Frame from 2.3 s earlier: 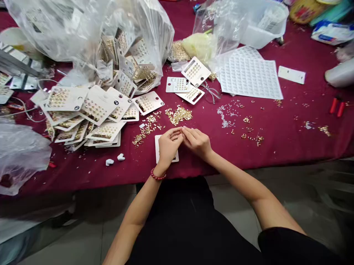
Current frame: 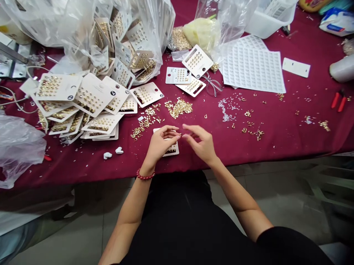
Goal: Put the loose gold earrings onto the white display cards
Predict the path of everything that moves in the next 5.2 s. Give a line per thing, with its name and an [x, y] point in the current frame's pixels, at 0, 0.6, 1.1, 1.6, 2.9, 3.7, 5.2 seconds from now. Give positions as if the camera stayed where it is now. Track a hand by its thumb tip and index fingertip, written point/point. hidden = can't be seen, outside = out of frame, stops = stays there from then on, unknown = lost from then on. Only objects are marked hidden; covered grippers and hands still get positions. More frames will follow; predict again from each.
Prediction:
left hand: [181, 136]/[179, 130] [175, 150]/[161, 132] [174, 149]/[166, 133] [164, 139]/[160, 127] [169, 144]/[161, 131] [170, 149]/[163, 130] [172, 148]/[171, 141]
right hand: [184, 134]/[182, 127] [274, 123]/[270, 124] [236, 122]/[234, 124] [252, 109]/[249, 111] [174, 155]/[173, 155] [177, 148]/[175, 148] [175, 119]/[176, 119]

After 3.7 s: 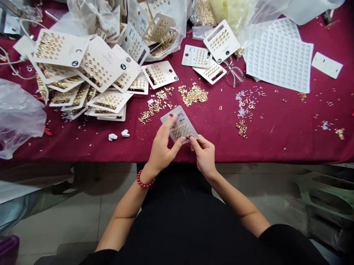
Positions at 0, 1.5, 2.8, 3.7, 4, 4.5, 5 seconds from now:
white earring display card: [180, 126] [174, 129] stops
small gold earring: hidden [187, 108] [186, 131] [183, 135] [182, 134] hidden hidden
left hand: [184, 137]/[179, 116] [182, 137]/[182, 130] [184, 137]/[177, 121] [182, 136]/[178, 123] stops
right hand: [189, 138]/[187, 138] [189, 107]/[189, 107] [189, 130]/[187, 131] [186, 135]/[183, 134] stops

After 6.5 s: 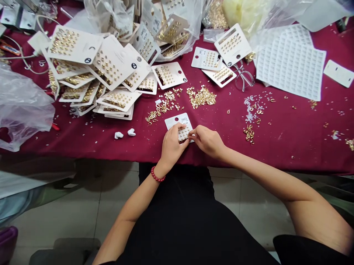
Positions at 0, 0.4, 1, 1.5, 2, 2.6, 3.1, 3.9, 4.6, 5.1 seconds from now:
small gold earring: [189, 135] [190, 136] [190, 136] [190, 136] [190, 137] [189, 141] [192, 143] [188, 140] stops
right hand: [192, 134]/[194, 137] [193, 138]/[195, 141] [193, 138]/[193, 142] [194, 137]/[192, 140] [194, 137]/[195, 141] [194, 147]/[197, 153] [197, 149]/[199, 154] [191, 139]/[198, 145] [190, 138]/[191, 141] [189, 139]/[188, 141]

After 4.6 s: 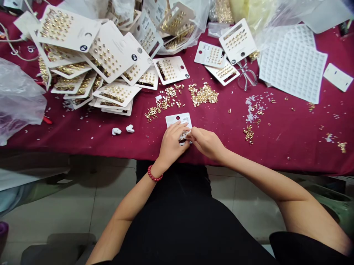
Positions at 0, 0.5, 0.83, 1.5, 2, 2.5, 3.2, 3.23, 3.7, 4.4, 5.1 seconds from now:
small gold earring: [188, 138] [189, 137] [189, 137] hidden hidden hidden [231, 111] [230, 111] [258, 106] hidden hidden
right hand: [190, 137]/[191, 140] [190, 137]/[188, 139] [191, 137]/[194, 137] [191, 136]/[188, 132] [190, 136]/[190, 134] [203, 124]/[210, 127] [223, 112]/[227, 111] [222, 112]/[225, 111] [265, 105]/[257, 104] [250, 102]/[248, 103] [192, 138]/[189, 139]

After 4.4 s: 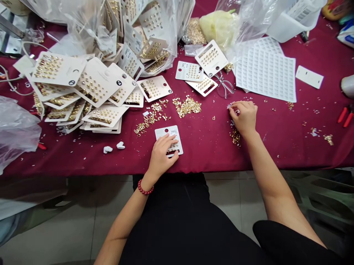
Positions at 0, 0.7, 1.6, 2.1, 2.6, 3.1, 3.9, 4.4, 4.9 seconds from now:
right hand: [231, 108]/[230, 109] [179, 148]/[177, 150] stops

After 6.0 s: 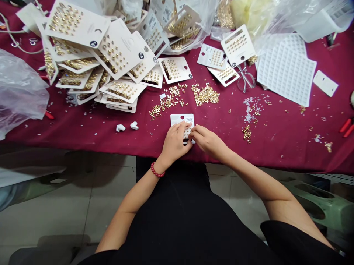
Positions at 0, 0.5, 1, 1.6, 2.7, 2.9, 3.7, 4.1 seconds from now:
right hand: [194, 136]/[189, 139] [193, 136]/[188, 139] [192, 137]/[188, 136] [192, 138]/[193, 137] [192, 137]/[196, 137] [194, 136]/[200, 136] [192, 137]/[196, 136] [191, 136]/[193, 136]

